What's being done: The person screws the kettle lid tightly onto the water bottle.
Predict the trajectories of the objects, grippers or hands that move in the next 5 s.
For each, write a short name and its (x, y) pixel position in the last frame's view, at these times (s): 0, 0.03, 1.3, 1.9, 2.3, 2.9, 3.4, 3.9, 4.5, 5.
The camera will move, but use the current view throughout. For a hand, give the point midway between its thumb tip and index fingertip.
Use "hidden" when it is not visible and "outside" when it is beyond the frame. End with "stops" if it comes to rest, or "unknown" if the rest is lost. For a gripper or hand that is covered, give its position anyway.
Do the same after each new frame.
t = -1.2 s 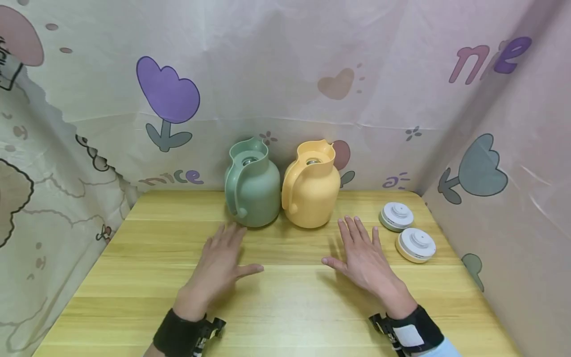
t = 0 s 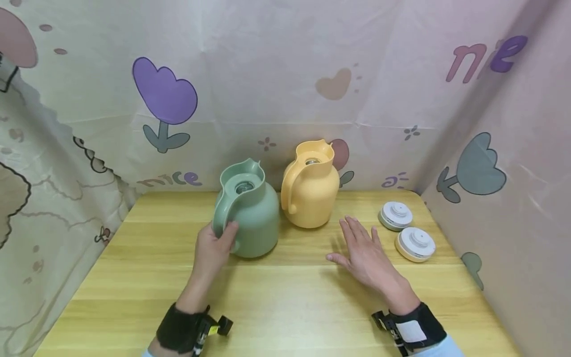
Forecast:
green thermos jug: (250, 213) (250, 216) (284, 248) stops
green and white lid: (395, 215) (395, 215) (395, 215) (390, 212) (385, 212) (353, 221) (347, 228) (348, 229) (351, 208) (335, 198)
left hand: (234, 231) (233, 234) (245, 262) (249, 252) (254, 257) (256, 257) (255, 257) (256, 259) (258, 260) (261, 261)

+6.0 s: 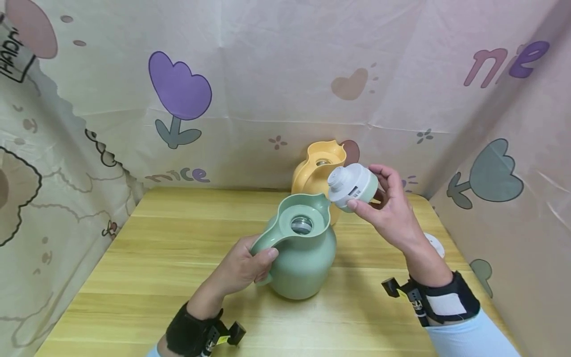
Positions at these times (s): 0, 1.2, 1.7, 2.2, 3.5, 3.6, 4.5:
green and white lid: (354, 187) (331, 187) (314, 193) (309, 205) (305, 211) stops
right hand: (367, 185) (345, 188) (320, 191) (309, 203) (305, 212) stops

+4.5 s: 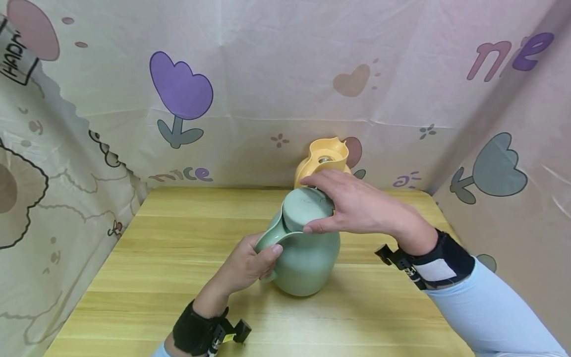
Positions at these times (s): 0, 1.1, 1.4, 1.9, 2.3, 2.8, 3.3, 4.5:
right hand: (307, 207) (298, 213) (299, 213) (296, 211) (296, 211) (293, 209) (296, 208) (306, 211)

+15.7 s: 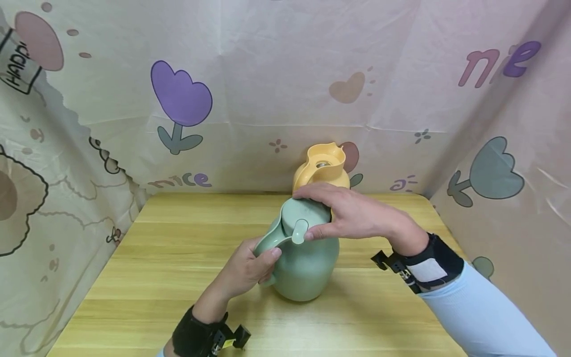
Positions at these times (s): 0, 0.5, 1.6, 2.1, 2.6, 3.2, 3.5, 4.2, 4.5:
green thermos jug: (303, 255) (303, 255) (303, 254) (293, 254) (249, 243) (183, 208) (169, 204) (155, 197) (151, 196)
green and white lid: (305, 216) (305, 216) (305, 215) (291, 215) (241, 204) (165, 172) (150, 167) (134, 162) (130, 161)
left hand: (276, 263) (276, 261) (281, 260) (260, 260) (212, 249) (149, 212) (137, 204) (123, 195) (120, 194)
right hand: (304, 219) (301, 218) (305, 216) (329, 207) (339, 212) (341, 222) (344, 223) (348, 234) (349, 236)

